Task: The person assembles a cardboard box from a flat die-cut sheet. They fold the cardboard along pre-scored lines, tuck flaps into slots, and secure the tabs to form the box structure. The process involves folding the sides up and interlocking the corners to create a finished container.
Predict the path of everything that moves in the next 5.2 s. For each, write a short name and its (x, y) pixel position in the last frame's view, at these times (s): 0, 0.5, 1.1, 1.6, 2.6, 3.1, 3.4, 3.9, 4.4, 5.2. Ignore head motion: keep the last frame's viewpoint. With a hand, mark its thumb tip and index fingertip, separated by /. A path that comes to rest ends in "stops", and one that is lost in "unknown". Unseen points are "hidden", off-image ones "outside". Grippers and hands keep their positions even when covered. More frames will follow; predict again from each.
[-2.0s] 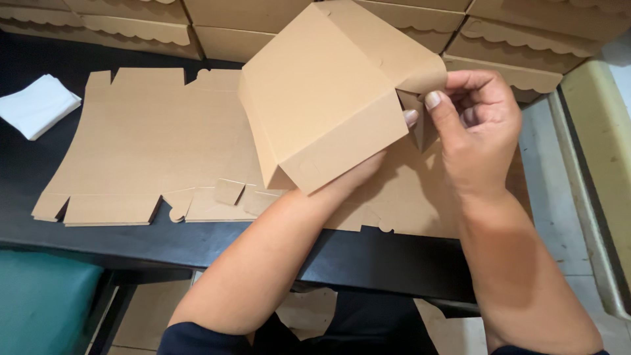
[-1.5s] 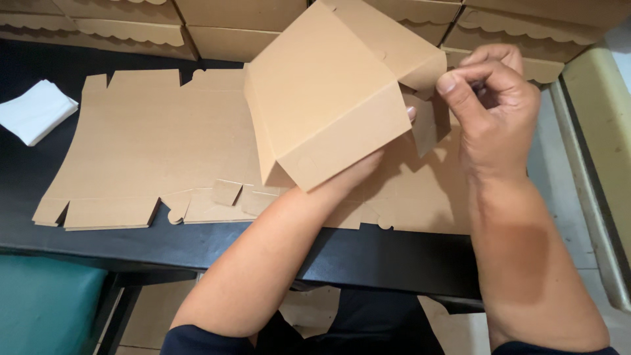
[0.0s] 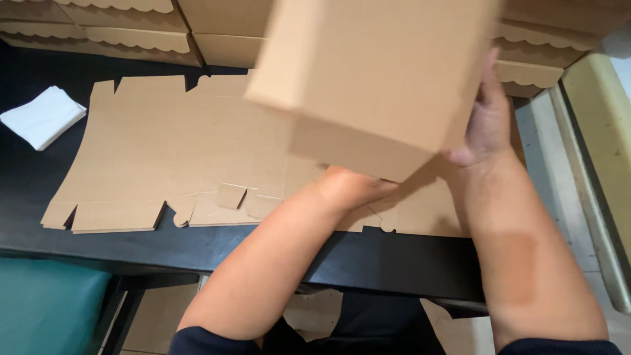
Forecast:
partly folded brown cardboard box: (375, 79) (447, 116) (407, 113) (378, 76) (347, 101) (336, 110) (334, 109) (334, 123) (333, 111) (330, 111)
left hand: (427, 153)/(433, 121) (379, 180)/(394, 170) (393, 130)/(346, 35) (399, 153)/(337, 56) (356, 102)/(362, 83) (381, 86)/(387, 89) (382, 94)/(383, 99) (391, 107)/(387, 86) (392, 103)/(387, 91) (399, 113)/(398, 91)
right hand: (497, 51)/(430, 42) (530, 69)/(460, 35) (441, 128)/(451, 46) (447, 185)/(484, 64) (455, 256)/(500, 87) (407, 109)/(407, 83) (408, 119)/(406, 105) (412, 101)/(421, 91) (418, 95)/(415, 88) (414, 102)/(419, 98)

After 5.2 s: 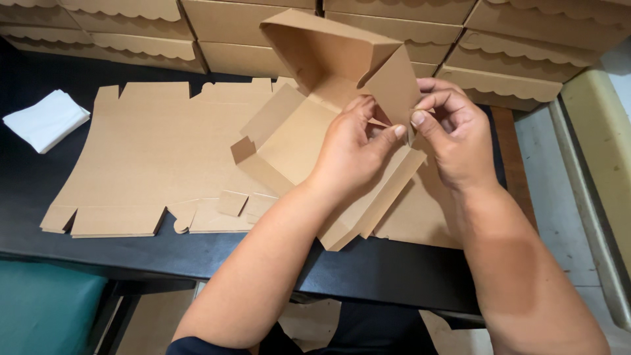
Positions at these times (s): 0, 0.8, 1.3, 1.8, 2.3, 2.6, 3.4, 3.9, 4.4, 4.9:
partly folded brown cardboard box: (333, 123) (325, 115) (319, 114) (339, 124) (328, 137) (329, 137) (323, 132) (328, 133) (325, 128) (318, 122)
left hand: (400, 126)/(399, 105) (395, 121)/(395, 100) (394, 138)/(392, 125) (397, 127)/(391, 97) (411, 146)/(413, 114) (401, 136)/(405, 109) (393, 116)/(393, 105) (388, 117)/(384, 102) (396, 116)/(394, 107) (392, 119)/(388, 110)
right hand: (415, 116)/(420, 112) (404, 123)/(409, 96) (412, 107)/(416, 83) (390, 127)/(418, 82) (434, 108)/(427, 96) (435, 99)/(437, 85) (412, 115)/(432, 73) (416, 111)/(440, 88) (413, 115)/(421, 98) (406, 116)/(405, 114)

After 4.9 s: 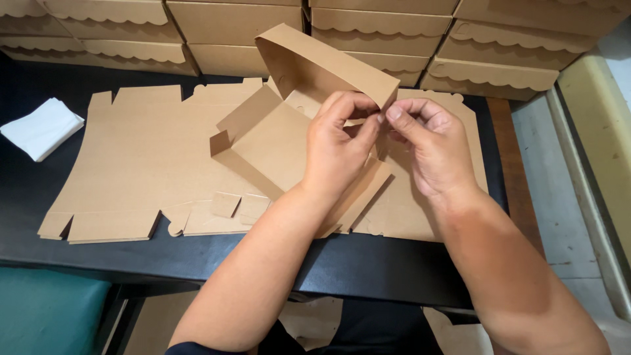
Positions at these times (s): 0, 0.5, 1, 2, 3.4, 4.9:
left hand: (380, 117)/(375, 108) (382, 121)/(381, 112) (374, 114)/(382, 100) (376, 120)/(373, 115) (375, 119)/(372, 113) (381, 125)/(377, 122)
right hand: (394, 112)/(394, 111) (395, 112)/(408, 93) (387, 111)/(402, 90) (379, 114)/(390, 85) (383, 123)/(401, 88) (391, 107)/(409, 85)

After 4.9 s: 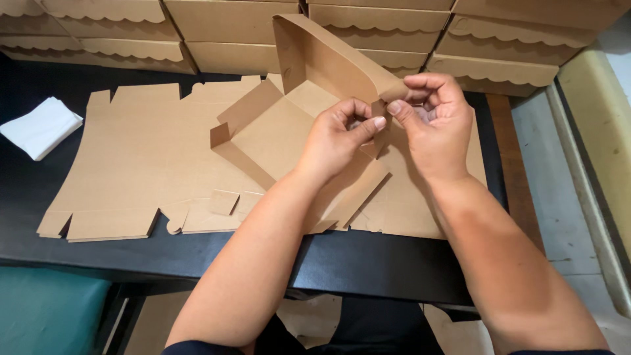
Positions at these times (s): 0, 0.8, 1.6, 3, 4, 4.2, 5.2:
partly folded brown cardboard box: (311, 120) (313, 117) (313, 119) (313, 118) (308, 115) (309, 112) (398, 135)
left hand: (381, 122)/(377, 119) (374, 115)/(368, 113) (376, 116)/(363, 114) (381, 121)/(367, 121) (370, 103)/(377, 109) (379, 111)/(382, 103) (333, 83)/(335, 44)
right hand: (392, 104)/(409, 82) (386, 111)/(407, 84) (390, 106)/(410, 85) (392, 105)/(403, 99) (383, 118)/(392, 91) (383, 112)/(395, 91) (489, 71)/(498, 66)

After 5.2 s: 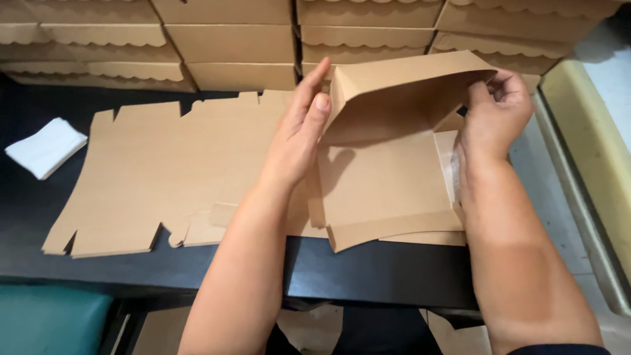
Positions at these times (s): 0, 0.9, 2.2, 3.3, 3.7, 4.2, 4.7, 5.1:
partly folded brown cardboard box: (389, 143) (379, 155) (367, 128) (304, 110) (286, 112) (275, 103) (268, 106) (264, 117)
left hand: (324, 97)/(326, 60) (321, 96)/(330, 86) (378, 173)/(361, 135) (380, 144)/(379, 124) (345, 109)/(350, 115) (347, 109)/(341, 108) (344, 109)/(335, 109) (360, 115)/(353, 117)
right hand: (475, 80)/(482, 76) (426, 102)/(436, 72) (429, 104)/(417, 100) (400, 114)/(389, 93) (368, 161)/(369, 108) (374, 133)/(378, 110) (400, 109)/(401, 118) (388, 122)/(396, 102)

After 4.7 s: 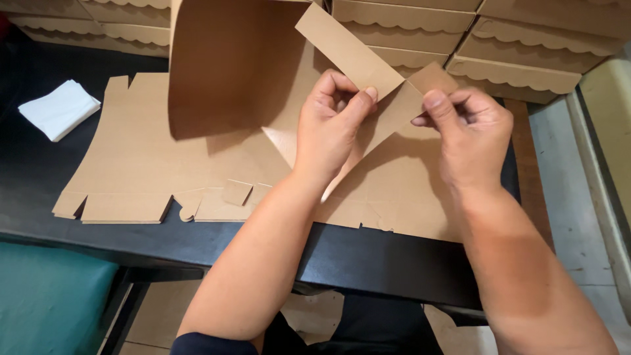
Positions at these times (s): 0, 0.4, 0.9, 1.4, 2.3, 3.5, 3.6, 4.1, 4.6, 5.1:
partly folded brown cardboard box: (291, 84) (285, 95) (298, 84) (309, 85) (308, 98) (308, 89) (310, 90) (330, 74) (355, 57) (340, 67)
left hand: (372, 92)/(362, 92) (388, 100)/(380, 101) (384, 96)/(382, 83) (372, 86)/(374, 80) (407, 146)/(396, 105) (369, 112)/(365, 120) (370, 109)/(365, 118) (390, 119)/(386, 118) (400, 115)/(383, 127) (401, 114)/(395, 118)
right hand: (432, 95)/(432, 105) (418, 109)/(429, 88) (409, 118)/(421, 97) (416, 135)/(420, 124) (404, 107)/(405, 110) (413, 107)/(410, 111) (415, 106)/(415, 112) (434, 109)/(426, 106) (436, 102)/(435, 101) (429, 105)/(436, 104)

